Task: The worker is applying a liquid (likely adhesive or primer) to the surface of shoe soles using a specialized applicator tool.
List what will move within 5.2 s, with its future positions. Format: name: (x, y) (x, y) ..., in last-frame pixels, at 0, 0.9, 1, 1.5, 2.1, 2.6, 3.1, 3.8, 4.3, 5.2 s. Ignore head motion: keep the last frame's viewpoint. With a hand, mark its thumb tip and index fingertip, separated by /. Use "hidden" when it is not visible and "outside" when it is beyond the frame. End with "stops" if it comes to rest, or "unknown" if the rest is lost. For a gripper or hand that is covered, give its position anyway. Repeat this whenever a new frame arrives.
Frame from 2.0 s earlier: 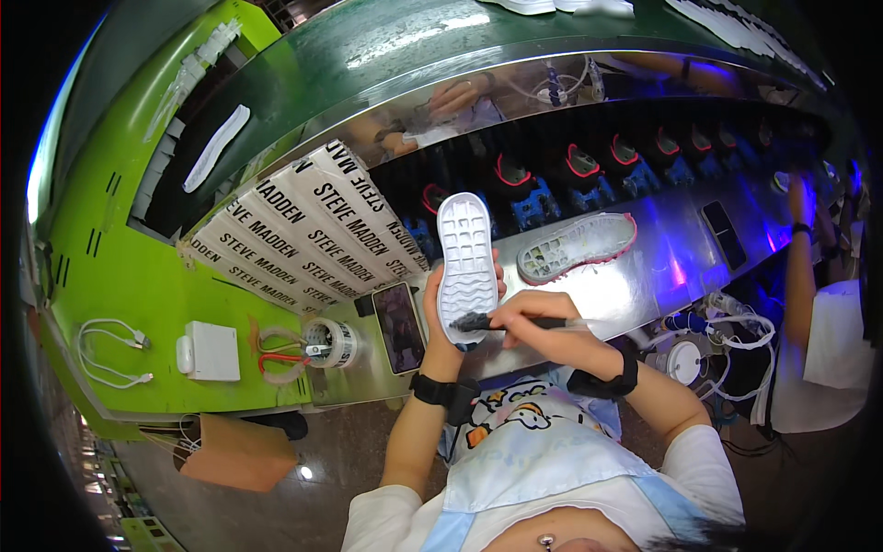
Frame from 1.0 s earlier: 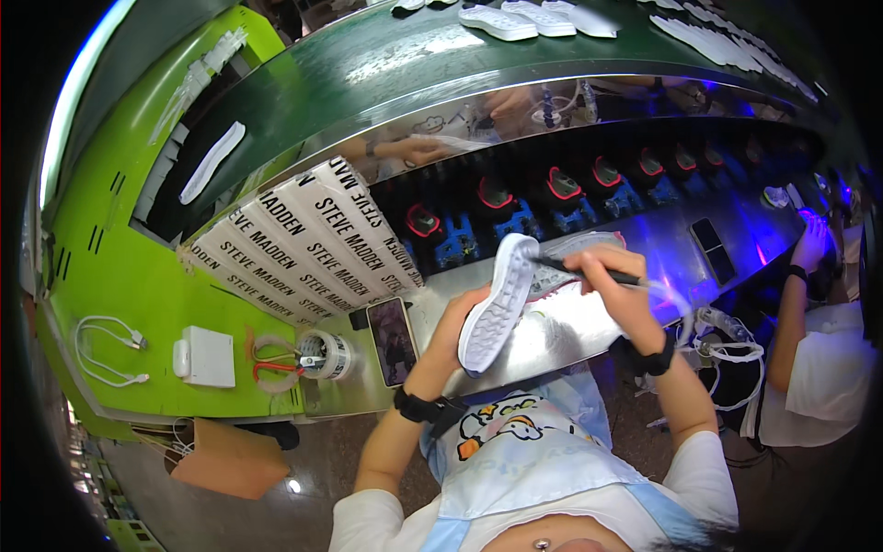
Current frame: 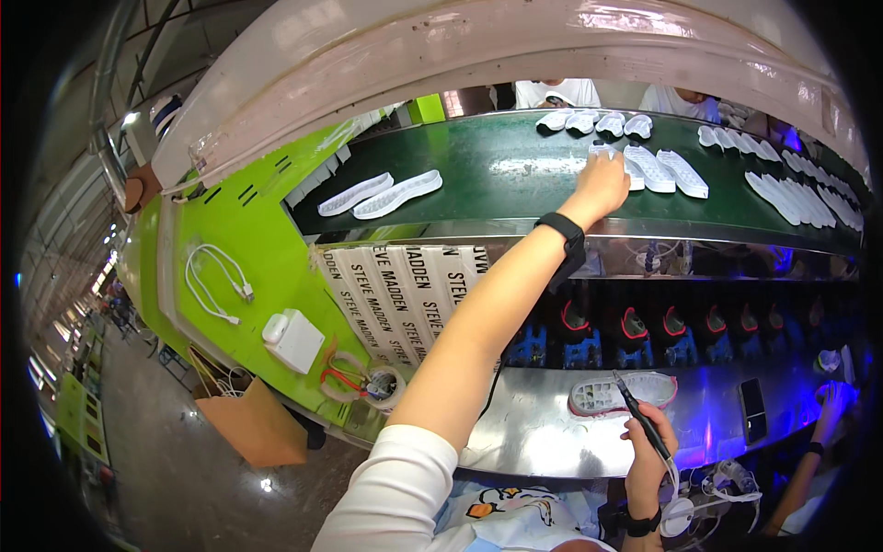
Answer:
black applicator brush with tube: (642, 418) (587, 443) (568, 427) (536, 453) (568, 468) (546, 441) (560, 448) (599, 445) (647, 401) (644, 417)
white shoe sole: (614, 166) (515, 387) (527, 414) (522, 396) (538, 446) (549, 390) (545, 380) (574, 412) (405, 208) (405, 208)
white shoe sole: (648, 168) (648, 168) (648, 168) (648, 168) (648, 168) (648, 168) (648, 168) (648, 168) (648, 168) (526, 308)
left hand: (625, 197)/(623, 182) (492, 387)/(518, 382) (497, 408)/(528, 408) (499, 395)/(533, 389) (554, 412)/(558, 430) (522, 393)/(557, 386) (518, 373)/(561, 376) (572, 396)/(582, 408) (455, 210)/(486, 195) (510, 311)/(531, 300)
right hand: (633, 423)/(640, 406) (581, 445)/(580, 429) (558, 438)/(555, 424) (522, 460)/(518, 448) (569, 470)/(557, 461) (543, 433)/(542, 419) (551, 441)/(541, 443) (592, 445)/(586, 444) (672, 396)/(646, 395) (632, 424)/(633, 406)

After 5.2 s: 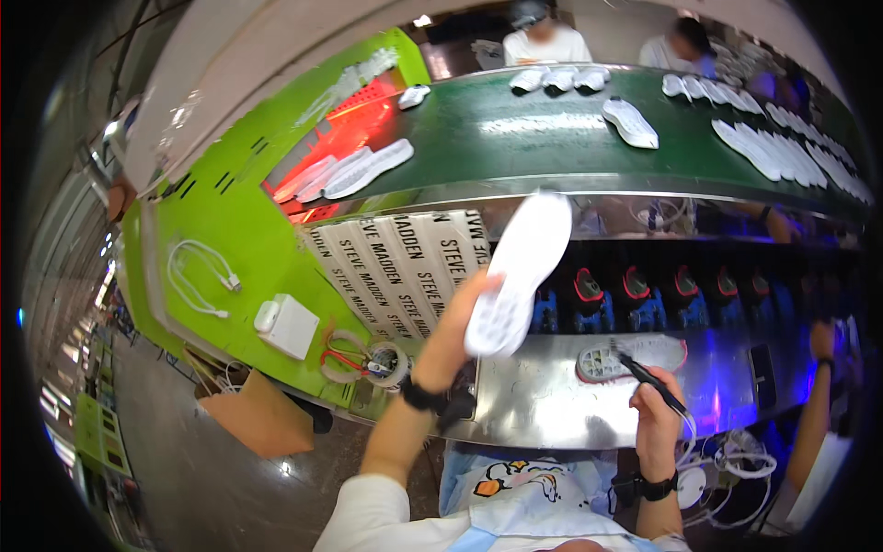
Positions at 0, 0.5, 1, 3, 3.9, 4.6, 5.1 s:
black applicator brush with tube: (651, 382) (567, 397) (556, 406) (595, 408) (659, 356) (576, 402) (533, 428)
white shoe sole: (519, 273) (532, 379) (558, 368) (575, 377) (374, 172) stops
white shoe sole: (631, 123) (631, 123) (631, 123) (631, 123) (567, 122) (538, 360) (536, 359)
left hand: (503, 277)/(525, 263) (508, 379)/(535, 373) (534, 350)/(562, 358) (571, 367)/(589, 366) (586, 140)/(583, 134) (511, 357)/(538, 354) (515, 359)/(548, 357)
right hand: (639, 391)/(640, 371) (541, 407)/(539, 393) (549, 428)/(537, 414) (584, 414)/(578, 412) (654, 366)/(660, 344) (564, 411)/(562, 396) (530, 434)/(527, 419)

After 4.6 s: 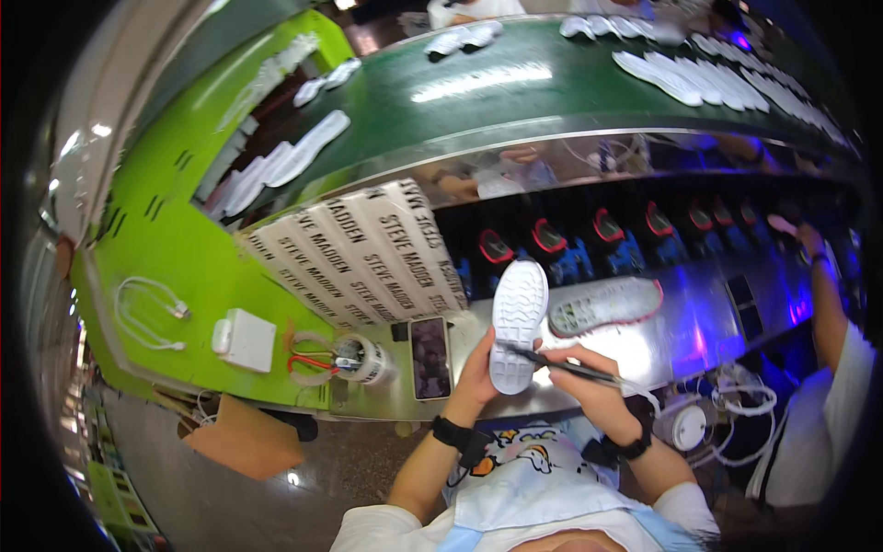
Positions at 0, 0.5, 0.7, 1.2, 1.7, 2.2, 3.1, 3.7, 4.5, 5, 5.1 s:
black applicator brush with tube: (566, 366) (525, 399) (535, 394) (578, 397) (524, 391) (558, 379) (631, 327) (658, 320) (651, 347) (534, 383) (554, 359)
white shoe sole: (517, 326) (515, 325) (522, 325) (532, 376) (526, 324) (522, 318) (563, 318) (306, 152) stops
white shoe sole: (657, 77) (657, 77) (657, 77) (657, 77) (657, 77) (657, 77) (657, 77) (637, 73) (541, 164) (521, 348) (518, 348)
left hand: (488, 325)/(517, 318) (493, 327)/(527, 321) (492, 315)/(530, 319) (538, 333)/(547, 355) (504, 326)/(542, 312) (500, 307)/(544, 301) (552, 298)/(578, 302) (627, 99)/(610, 61) (498, 168)/(504, 143) (489, 346)/(520, 338) (485, 343)/(517, 337)
right hand: (554, 377)/(549, 362) (522, 405)/(517, 390) (532, 407)/(518, 393) (576, 410)/(562, 404) (519, 399)/(511, 385) (550, 376)/(539, 386) (634, 323)/(622, 327) (666, 326)/(662, 309) (643, 356)/(644, 336) (526, 393)/(522, 376) (534, 371)/(531, 354)

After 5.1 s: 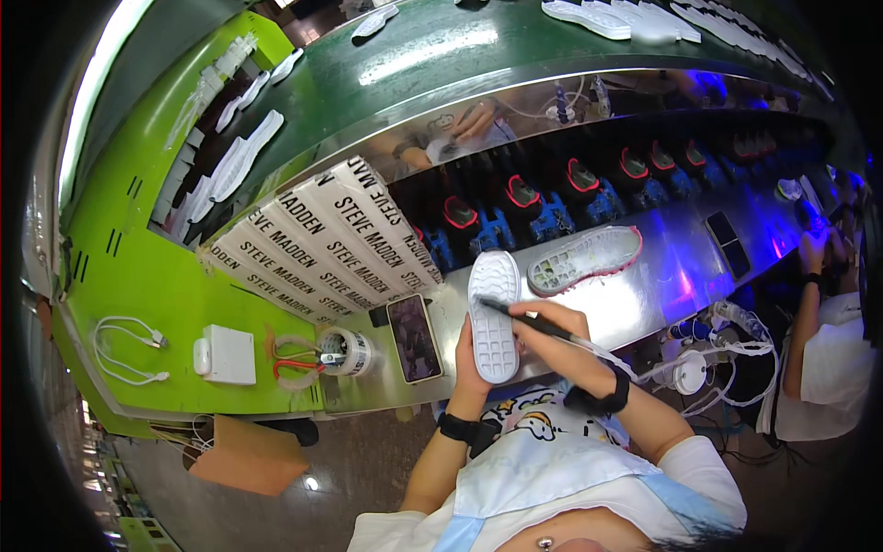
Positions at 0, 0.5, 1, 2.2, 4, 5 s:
black applicator brush with tube: (533, 322) (526, 350) (578, 309) (555, 332) (617, 305) (508, 344)
white shoe sole: (494, 316) (517, 305) (506, 304) (523, 289) (242, 157) (242, 157)
white shoe sole: (585, 18) (585, 18) (585, 18) (585, 18) (488, 21) (473, 292)
left hand: (461, 317)/(492, 305) (488, 290)/(517, 293) (473, 288)/(504, 276) (496, 278)/(528, 282) (468, 54)/(454, 43) (450, 303)/(481, 288)
right hand: (514, 337)/(507, 320) (526, 367)/(510, 358) (566, 340)/(553, 324) (536, 346)/(529, 350) (619, 312)/(616, 295) (505, 355)/(494, 339)

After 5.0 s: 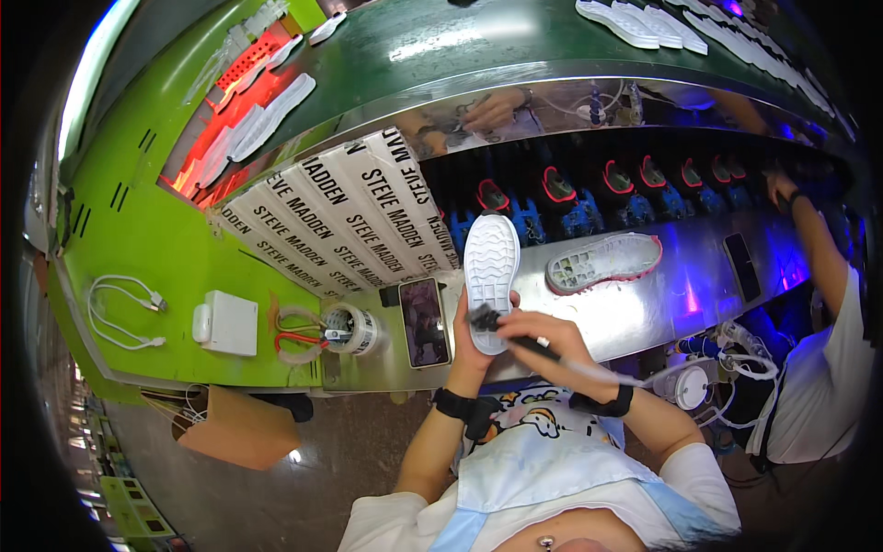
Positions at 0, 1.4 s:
black applicator brush with tube: (521, 338) (550, 340)
left hand: (464, 290)/(497, 279) (477, 271)/(520, 257)
right hand: (518, 349)/(508, 331) (529, 346)/(520, 350)

